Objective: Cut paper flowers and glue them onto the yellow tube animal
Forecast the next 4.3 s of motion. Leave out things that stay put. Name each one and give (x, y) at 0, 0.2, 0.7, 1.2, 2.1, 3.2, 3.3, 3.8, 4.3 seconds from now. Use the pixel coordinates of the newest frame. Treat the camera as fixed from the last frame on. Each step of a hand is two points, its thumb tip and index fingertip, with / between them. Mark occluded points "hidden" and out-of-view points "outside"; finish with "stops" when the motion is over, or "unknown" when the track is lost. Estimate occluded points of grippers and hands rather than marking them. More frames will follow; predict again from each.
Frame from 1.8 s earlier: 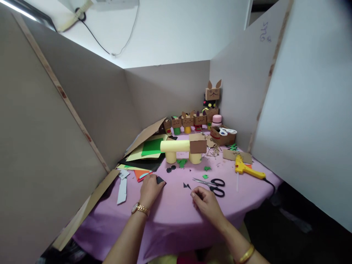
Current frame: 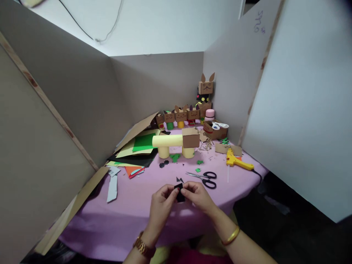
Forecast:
left hand: (177, 188)/(178, 190) (175, 193)/(179, 186) (178, 195)/(180, 197) (178, 189)/(174, 186) (180, 189)/(180, 190) (180, 189)/(179, 190) (180, 189)/(179, 191) (181, 190)/(180, 192) (180, 189)/(179, 194)

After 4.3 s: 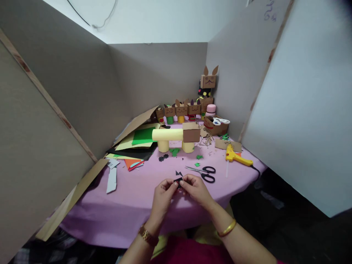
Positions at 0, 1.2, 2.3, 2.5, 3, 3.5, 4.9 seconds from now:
right hand: (179, 181)/(181, 186) (179, 184)/(179, 188) (177, 191)/(173, 182) (176, 192)/(173, 182) (176, 192)/(173, 183) (176, 192)/(172, 183) (178, 186)/(181, 193)

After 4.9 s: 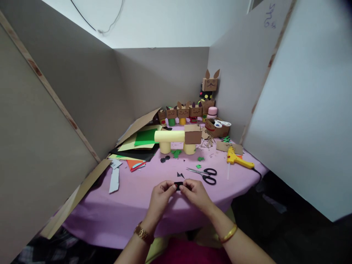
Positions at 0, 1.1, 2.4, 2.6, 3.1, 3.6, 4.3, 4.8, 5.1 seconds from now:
left hand: (178, 186)/(176, 188) (178, 183)/(177, 190) (178, 182)/(174, 191) (172, 178)/(173, 185) (179, 184)/(177, 188) stops

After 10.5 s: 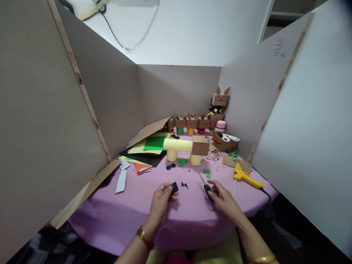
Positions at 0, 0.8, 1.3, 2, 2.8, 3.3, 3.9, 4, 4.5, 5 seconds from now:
black-handled scissors: (207, 188) (182, 220) (181, 221) (181, 217) (186, 212) (189, 212) (190, 211) (190, 212) (190, 212) (202, 197)
left hand: (174, 185)/(173, 188) (170, 183)/(168, 187) (172, 183)/(169, 189) (173, 185)/(172, 190) (180, 192)/(175, 191) stops
right hand: (207, 191)/(205, 182) (178, 235)/(175, 220) (180, 228)/(175, 219) (180, 225)/(176, 216) (188, 214)/(182, 210) (189, 214)/(184, 210) (189, 215)/(185, 212) (189, 216)/(185, 211) (188, 216)/(185, 214) (197, 202)/(196, 196)

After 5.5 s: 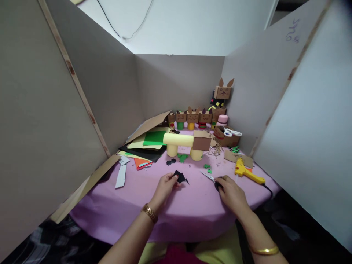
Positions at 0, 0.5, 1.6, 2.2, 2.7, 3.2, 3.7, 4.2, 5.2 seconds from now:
black paper piece: (179, 177) (181, 179) (184, 181) stops
left hand: (181, 175)/(180, 179) (183, 177)/(183, 180) (183, 179)/(182, 187) (182, 178)/(180, 185) (182, 179)/(180, 185) (182, 178)/(181, 185) (183, 183)/(185, 180) (184, 181)/(183, 181) (184, 180)/(183, 184)
right hand: (222, 186)/(214, 181) (187, 181)/(187, 185) (188, 179)/(189, 185) (194, 175)/(192, 179) (192, 176)/(191, 180) (192, 176)/(192, 182) (188, 179)/(190, 185) (187, 180)/(187, 185) (187, 182)/(186, 186)

